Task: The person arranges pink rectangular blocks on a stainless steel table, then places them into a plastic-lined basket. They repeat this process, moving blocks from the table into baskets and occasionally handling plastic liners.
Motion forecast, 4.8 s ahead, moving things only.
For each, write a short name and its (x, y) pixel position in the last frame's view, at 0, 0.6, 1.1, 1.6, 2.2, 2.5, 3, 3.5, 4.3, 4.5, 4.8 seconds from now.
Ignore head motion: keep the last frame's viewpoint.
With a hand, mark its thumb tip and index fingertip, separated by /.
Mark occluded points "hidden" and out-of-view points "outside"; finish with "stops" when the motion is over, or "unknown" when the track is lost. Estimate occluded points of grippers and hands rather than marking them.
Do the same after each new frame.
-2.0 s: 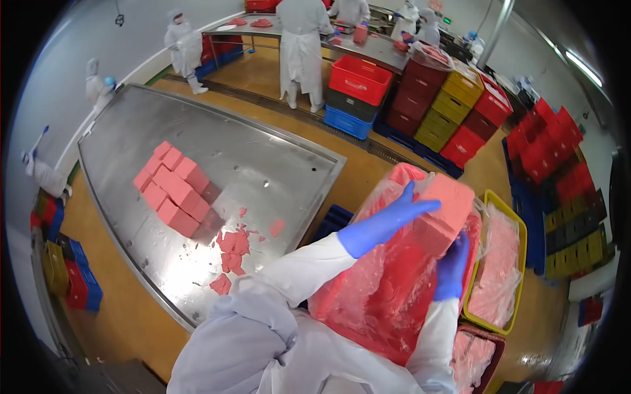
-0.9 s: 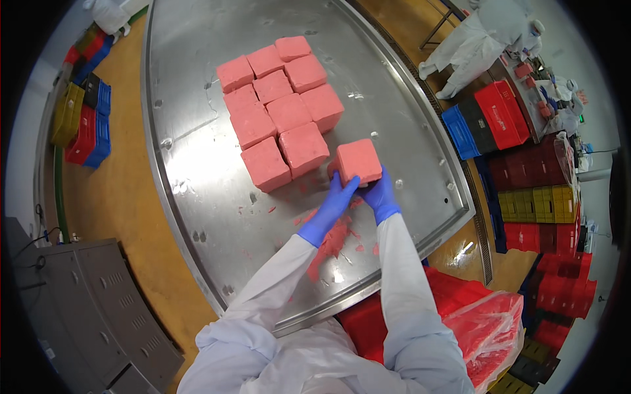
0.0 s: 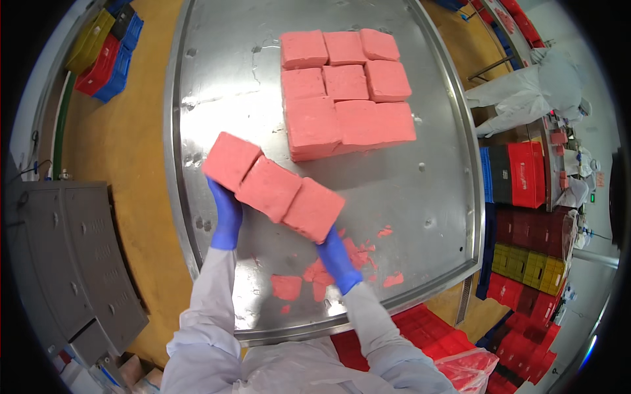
stack of pink slabs: (314, 209) (266, 127) (268, 132) (268, 132) (268, 132) (268, 132) (268, 132) (271, 96) (262, 87) stops
pair of pink block stacks: (250, 175) (257, 66) (259, 66) (259, 66) (259, 66) (259, 66) (259, 66) (261, 42) stops
row of three pink block stacks: (305, 85) (305, 85) (305, 85) (305, 85) (305, 85) (305, 85) (305, 85) (305, 85) (301, 52) stops
row of three pink block stacks: (345, 83) (345, 83) (345, 83) (345, 83) (345, 83) (345, 83) (345, 83) (345, 83) (345, 83) (350, 92) (338, 65)
left hand: (219, 174)/(219, 160) (236, 112)/(251, 108) (193, 233)/(195, 219) (193, 227)/(198, 214) (195, 245)/(203, 237) (161, 190)/(168, 173) (226, 57)/(241, 54) (253, 42)/(265, 40) (288, 32)/(303, 39) (316, 28)/(328, 38) (323, 24)/(329, 39)
right hand: (319, 236)/(324, 218) (278, 155)/(272, 149) (257, 284)/(262, 264) (270, 324)/(284, 311) (276, 284)/(303, 295) (266, 259)/(288, 270) (273, 182)/(278, 175) (267, 140)/(276, 137) (315, 156)/(317, 151) (353, 168)/(362, 163) (350, 135)/(348, 128)

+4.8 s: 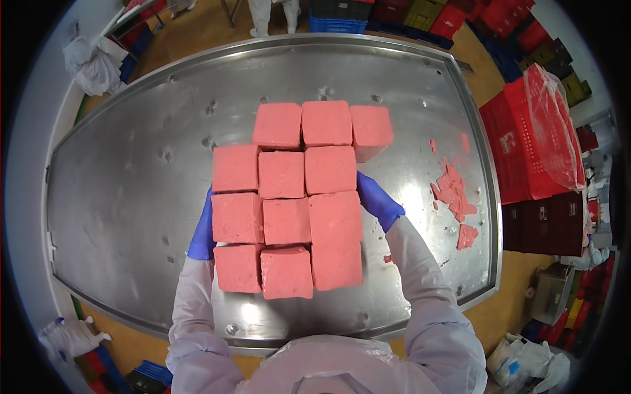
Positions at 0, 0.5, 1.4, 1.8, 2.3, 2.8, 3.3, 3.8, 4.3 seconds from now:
stack of pink slabs: (337, 266) (337, 266) (336, 261) (324, 251) (312, 194) (286, 204) (281, 209) stops
pair of pink block stacks: (263, 271) (263, 271) (261, 264) (249, 258) (239, 201) (220, 215) (212, 219) stops
row of three pink block stacks: (287, 221) (287, 221) (285, 217) (274, 206) (265, 154) (274, 160) (268, 162) (263, 166) (260, 173)
row of three pink block stacks: (282, 174) (285, 181) (279, 168) (274, 162) (273, 119) stops
row of three pink block stacks: (326, 123) (311, 126) (299, 133) (295, 118) (281, 82) (275, 83) stops
left hand: (218, 185)/(234, 178) (218, 152)/(232, 142) (240, 272)/(269, 257) (232, 262)/(248, 243) (228, 221)/(263, 218) (190, 220)/(197, 206) (179, 225)/(187, 213) (191, 214)/(191, 200) (187, 168)/(203, 160)
right hand: (354, 169)/(341, 170) (365, 128)/(354, 122) (352, 249)/(321, 248) (342, 234)/(317, 231) (333, 199)/(304, 213) (312, 197)/(303, 205) (337, 166)/(331, 156) (337, 169)/(327, 164) (347, 169)/(332, 164)

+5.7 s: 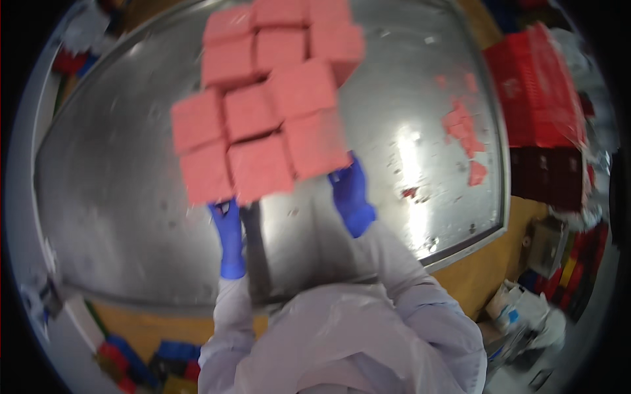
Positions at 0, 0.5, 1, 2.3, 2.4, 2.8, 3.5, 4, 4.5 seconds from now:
pair of pink block stacks: (237, 170) (229, 154) (228, 157) (228, 157) (228, 157) (228, 157) hidden hidden hidden
row of three pink block stacks: (252, 111) (247, 102) (247, 99) (247, 99) (247, 99) (247, 99) hidden hidden hidden
row of three pink block stacks: (280, 50) (280, 50) (279, 45) (243, 54) (247, 52) (247, 52) hidden hidden hidden
row of three pink block stacks: (280, 12) (280, 12) (280, 12) (228, 20) (225, 21) (244, 13) hidden hidden hidden
left hand: (234, 199)/(221, 191) (198, 181)/(237, 167) (170, 112)/(186, 103) (166, 135)/(176, 128) (150, 130)/(159, 120) (142, 231)/(135, 200) (464, 276)/(470, 260) (518, 258)/(524, 248) (548, 228)/(550, 217)
right hand: (352, 158)/(340, 154) (312, 150)/(297, 130) (364, 53)/(344, 56) (301, 14)/(283, 19) (305, 26)/(286, 32) (418, 168)/(427, 157) (481, 275)/(486, 265) (507, 277)/(507, 270) (527, 235)/(525, 230)

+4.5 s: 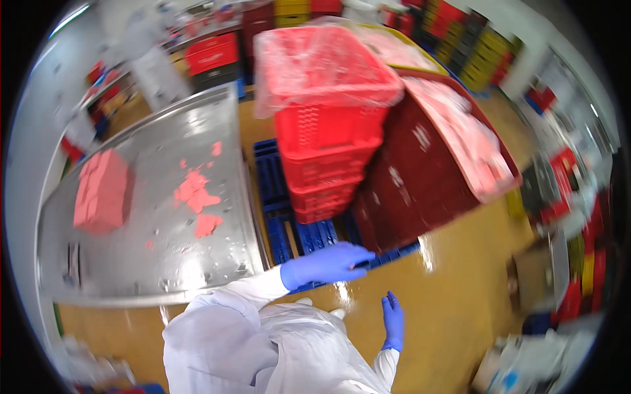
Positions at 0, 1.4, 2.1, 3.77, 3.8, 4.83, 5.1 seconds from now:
red plastic basket: (325, 84) (332, 161) (353, 346) (297, 385) (297, 387) (359, 387) (356, 388)
clear plastic liner: (325, 67) (321, 153) (340, 356) outside outside outside outside
left hand: (363, 273)/(372, 255) (253, 377)/(251, 373) outside outside outside outside outside
right hand: (386, 298)/(391, 291) (408, 192)/(403, 180) (424, 377)/(416, 357) (333, 391)/(335, 377) (329, 392)/(332, 379) (362, 380)/(355, 382) (365, 384)/(363, 379)

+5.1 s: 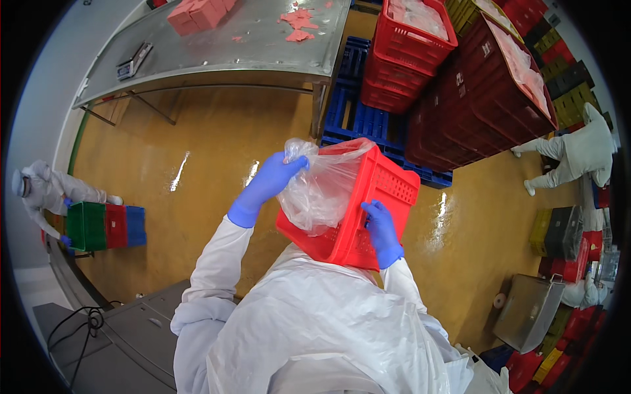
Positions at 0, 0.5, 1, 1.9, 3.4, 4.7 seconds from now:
red plastic basket: (353, 205) (355, 209) (380, 232) (377, 226) (388, 235) (388, 235)
clear plastic liner: (317, 187) (295, 153) (196, 134) (163, 115) (213, 182) (203, 133)
left hand: (305, 159)/(307, 163) (243, 94)/(245, 87) (121, 95)/(122, 79) (141, 67)/(146, 64) (156, 199)/(158, 194) (139, 103)/(141, 97)
right hand: (366, 203)/(364, 200) (375, 210)/(377, 204) (391, 215)/(395, 213) (407, 219)/(404, 220) (282, 174)/(280, 173) (234, 129)/(246, 122)

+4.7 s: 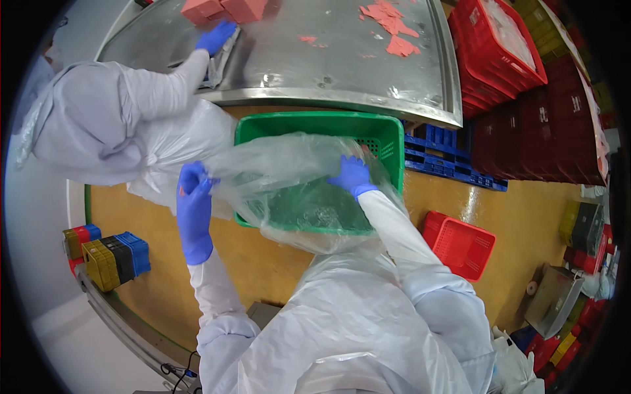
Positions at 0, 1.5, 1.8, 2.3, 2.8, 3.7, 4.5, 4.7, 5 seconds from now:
clear plastic liner: (301, 187) (333, 182) (337, 180) (334, 181) (330, 163) (352, 127) stops
green plastic basket: (317, 169) (317, 169) (317, 169) (317, 169) (331, 158) (341, 138) stops
pile of pink scraps: (389, 20) (389, 20) (389, 20) (389, 20) (389, 20) (385, 30) (312, 155) (320, 161) (320, 161)
left hand: (207, 180)/(206, 166) (234, 180)/(230, 164) (266, 212)/(275, 199) (264, 233)/(264, 225) (257, 196)/(247, 193) (406, 62)/(389, 63) (335, 135)/(325, 138) (363, 154)/(353, 153) (371, 199)/(361, 197)
right hand: (336, 174)/(348, 162) (432, 179)/(435, 182) (433, 202)/(434, 205) (419, 232)/(423, 226) (411, 204)/(421, 194) (383, 19)/(382, 12) (403, 64)/(415, 50) (398, 31)/(411, 21) outside

